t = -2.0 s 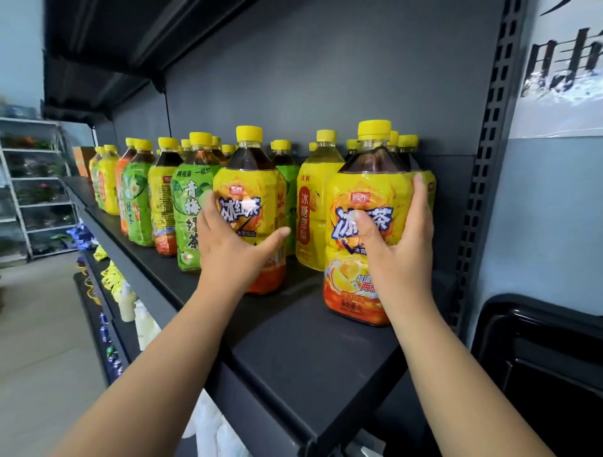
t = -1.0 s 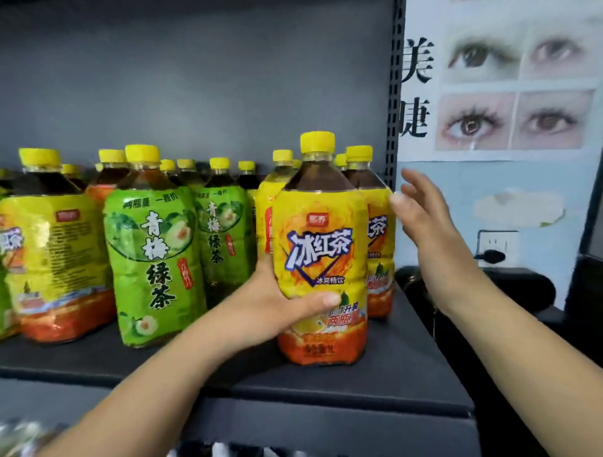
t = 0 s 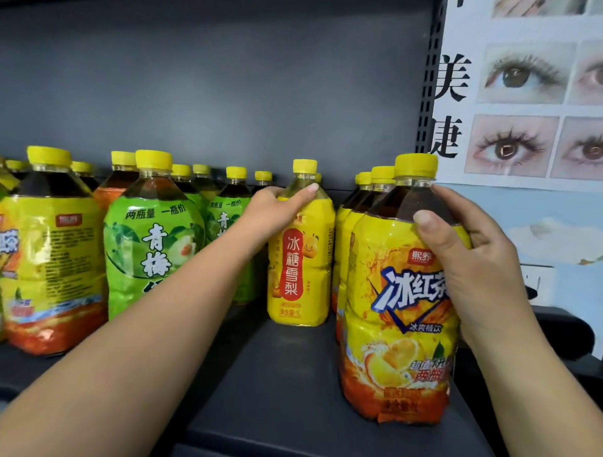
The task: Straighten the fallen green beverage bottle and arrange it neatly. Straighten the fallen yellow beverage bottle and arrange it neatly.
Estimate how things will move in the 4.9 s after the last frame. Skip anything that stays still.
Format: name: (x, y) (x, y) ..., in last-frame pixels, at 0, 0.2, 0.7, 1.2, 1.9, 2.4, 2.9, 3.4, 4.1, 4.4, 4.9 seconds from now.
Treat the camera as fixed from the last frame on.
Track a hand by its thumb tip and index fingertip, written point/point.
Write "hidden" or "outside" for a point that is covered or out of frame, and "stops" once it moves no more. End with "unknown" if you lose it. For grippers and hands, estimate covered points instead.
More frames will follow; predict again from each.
yellow-label iced black tea bottle: (403, 297) (405, 295) (401, 294) (399, 299) (321, 273) (307, 258) (343, 265) (379, 261) (368, 269) stops
yellow pear drink bottle: (301, 248) (294, 255) (281, 257) (248, 275) (182, 286) (185, 279) (185, 275) (213, 269) (263, 270) (258, 274) (153, 305)
green plum tea bottle: (154, 256) (154, 256) (154, 256) (154, 256) (154, 256) (154, 256) (154, 256) (154, 256) (154, 262) (156, 266) outside
left hand: (317, 181)/(303, 193) (309, 178)/(286, 189) (295, 178)/(269, 172) (249, 252)/(239, 226) (168, 254)/(175, 244) (150, 266)/(155, 233) (149, 273)/(156, 235) (174, 255)/(191, 235) (151, 257)/(121, 242) (157, 279)/(150, 266) outside
right hand: (418, 219)/(423, 194) (414, 216)/(422, 194) (424, 223)/(412, 195) (420, 298)/(395, 236) (301, 235)/(348, 211) (293, 224)/(352, 206) (324, 237)/(374, 211) (364, 239)/(412, 213) (264, 232)/(292, 222) (252, 236)/(279, 224) (95, 307)/(175, 235)

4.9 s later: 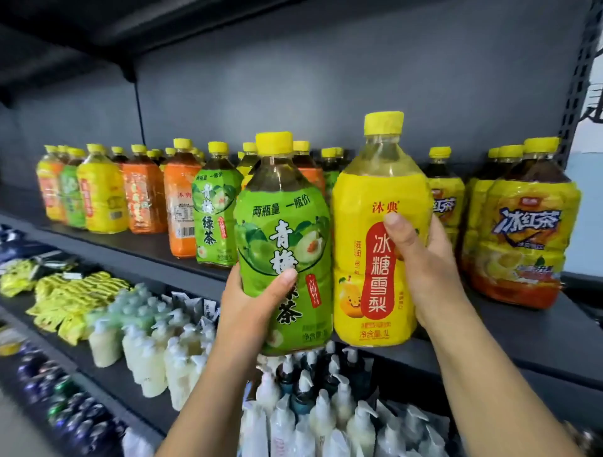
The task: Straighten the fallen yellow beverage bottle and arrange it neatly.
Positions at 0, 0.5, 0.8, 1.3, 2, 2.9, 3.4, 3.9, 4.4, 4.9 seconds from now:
yellow pear drink bottle: (380, 237) (164, 248) (70, 224) (118, 194) (149, 202) (194, 195) (178, 199) (166, 196) stops
green plum tea bottle: (283, 253) (61, 259) outside (44, 180) (109, 200) (116, 198) (117, 197) (128, 196) stops
yellow-label iced black tea bottle: (247, 170) (247, 170) (247, 170) (247, 170) (247, 170) (247, 170) (247, 170) (247, 170) (247, 170) (269, 211)
orange jasmine tea bottle: (183, 203) (183, 203) (183, 203) (183, 203) (183, 203) (183, 203) (183, 203) (183, 203) (182, 200) (200, 201)
left hand: (294, 279)/(279, 252) (64, 274)/(82, 258) outside (40, 181)/(44, 180) (97, 196)/(112, 198) (102, 197)/(118, 200) (106, 204)/(109, 198) (119, 210)/(118, 195) (160, 208)/(164, 176) (190, 212)/(180, 186)
right hand: (387, 226)/(385, 196) (129, 233)/(166, 205) outside/(92, 178) (75, 169)/(133, 165) (121, 179)/(179, 179) (183, 189)/(215, 190) (166, 195)/(200, 194) (161, 206)/(182, 201) (172, 228)/(194, 213) (253, 209)/(305, 226)

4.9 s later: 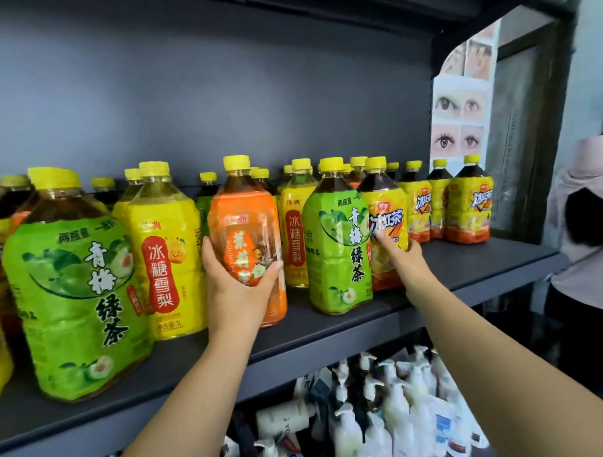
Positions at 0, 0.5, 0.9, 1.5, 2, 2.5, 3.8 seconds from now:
yellow-label iced black tea bottle: (384, 226) (377, 229) (376, 232) (399, 228) (407, 243) (167, 326) (203, 141)
orange jasmine tea bottle: (246, 245) (251, 245) (256, 253) stops
green plum tea bottle: (337, 241) (337, 241) (321, 242) (323, 241) (344, 235) stops
left hand: (278, 259)/(206, 231) (322, 258)/(246, 225) (337, 249)/(291, 246) (346, 260)/(291, 241) (444, 263)/(373, 242) (245, 332)/(129, 287) (225, 127)/(205, 130)
right hand: (375, 228)/(406, 232) (371, 237)/(401, 238) (393, 244)/(390, 235) (418, 240)/(396, 237) (479, 268)/(391, 256) (213, 342)/(173, 327) (266, 108)/(276, 134)

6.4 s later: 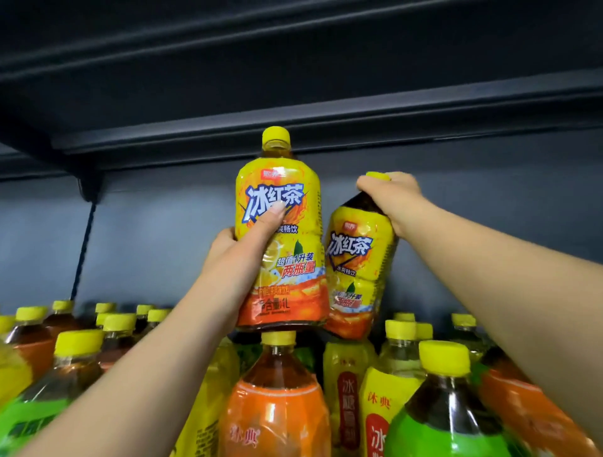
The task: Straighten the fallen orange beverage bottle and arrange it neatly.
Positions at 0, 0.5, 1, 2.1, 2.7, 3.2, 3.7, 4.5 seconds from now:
yellow-label iced black tea bottle: (358, 262) (450, 174) outside outside outside outside outside outside
right hand: (353, 180)/(364, 190) (444, 47)/(460, 52) outside outside outside outside outside outside/(594, 417)

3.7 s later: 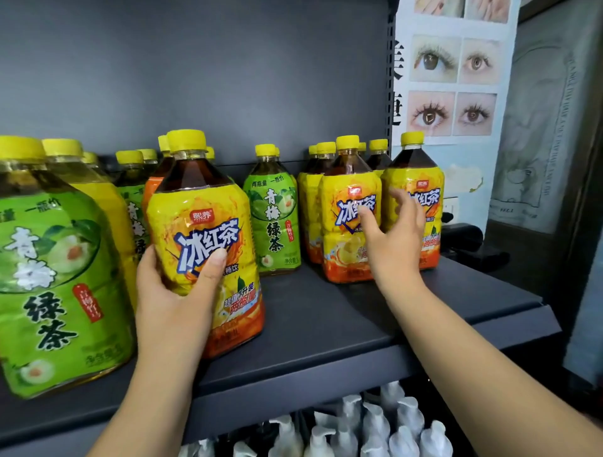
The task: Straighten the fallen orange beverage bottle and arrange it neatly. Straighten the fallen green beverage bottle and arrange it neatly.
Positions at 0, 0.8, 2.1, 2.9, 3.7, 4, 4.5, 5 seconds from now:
yellow-label iced black tea bottle: (204, 253) (191, 252) (278, 225) (279, 211) stops
green plum tea bottle: (271, 213) (272, 213) (378, 230) (387, 223) (418, 228) (406, 229) (280, 247) (64, 308)
left hand: (222, 249)/(177, 230) (220, 246)/(149, 235) (300, 242)/(246, 221) (288, 218)/(249, 210) (353, 244)/(321, 229) (317, 224)/(321, 233) (202, 342)/(203, 313) (51, 440)/(50, 303)
right hand: (360, 203)/(388, 186) (250, 210)/(277, 208) (381, 244)/(377, 221) (400, 248)/(392, 217) (416, 243)/(421, 220) (414, 245)/(411, 215) (290, 268)/(297, 221) outside/(147, 259)

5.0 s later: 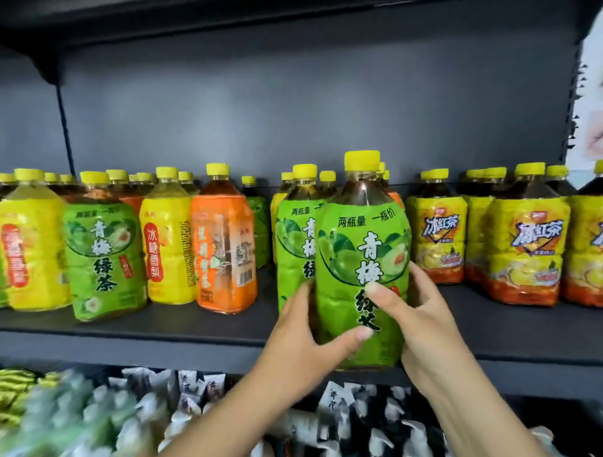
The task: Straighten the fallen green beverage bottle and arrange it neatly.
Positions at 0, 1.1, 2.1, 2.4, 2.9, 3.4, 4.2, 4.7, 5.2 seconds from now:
green plum tea bottle: (102, 252) (102, 252) (104, 248) (116, 247) (107, 253) (101, 258) hidden hidden hidden
orange jasmine tea bottle: (223, 243) (243, 241) (247, 236) (247, 236) (247, 236) hidden hidden hidden hidden
green plum tea bottle: (363, 267) (144, 254) (184, 250) (180, 250) (160, 242) hidden hidden hidden hidden
yellow-label iced black tea bottle: hidden hidden hidden hidden hidden hidden (89, 208) (86, 212) (72, 154)
left hand: (381, 335)/(335, 264) (154, 280)/(113, 252) (90, 247)/(59, 231) (111, 262)/(76, 252) outside (10, 174)/(24, 177) (68, 162)/(84, 169) (51, 178)/(83, 192) (62, 186)/(63, 191)
right hand: (365, 302)/(376, 248) (222, 268)/(273, 252) (158, 269)/(191, 220) (158, 266)/(185, 222) (63, 240)/(88, 227) (18, 189)/(41, 186) (89, 169)/(105, 169) (96, 192)/(106, 186) (77, 102)/(87, 105)

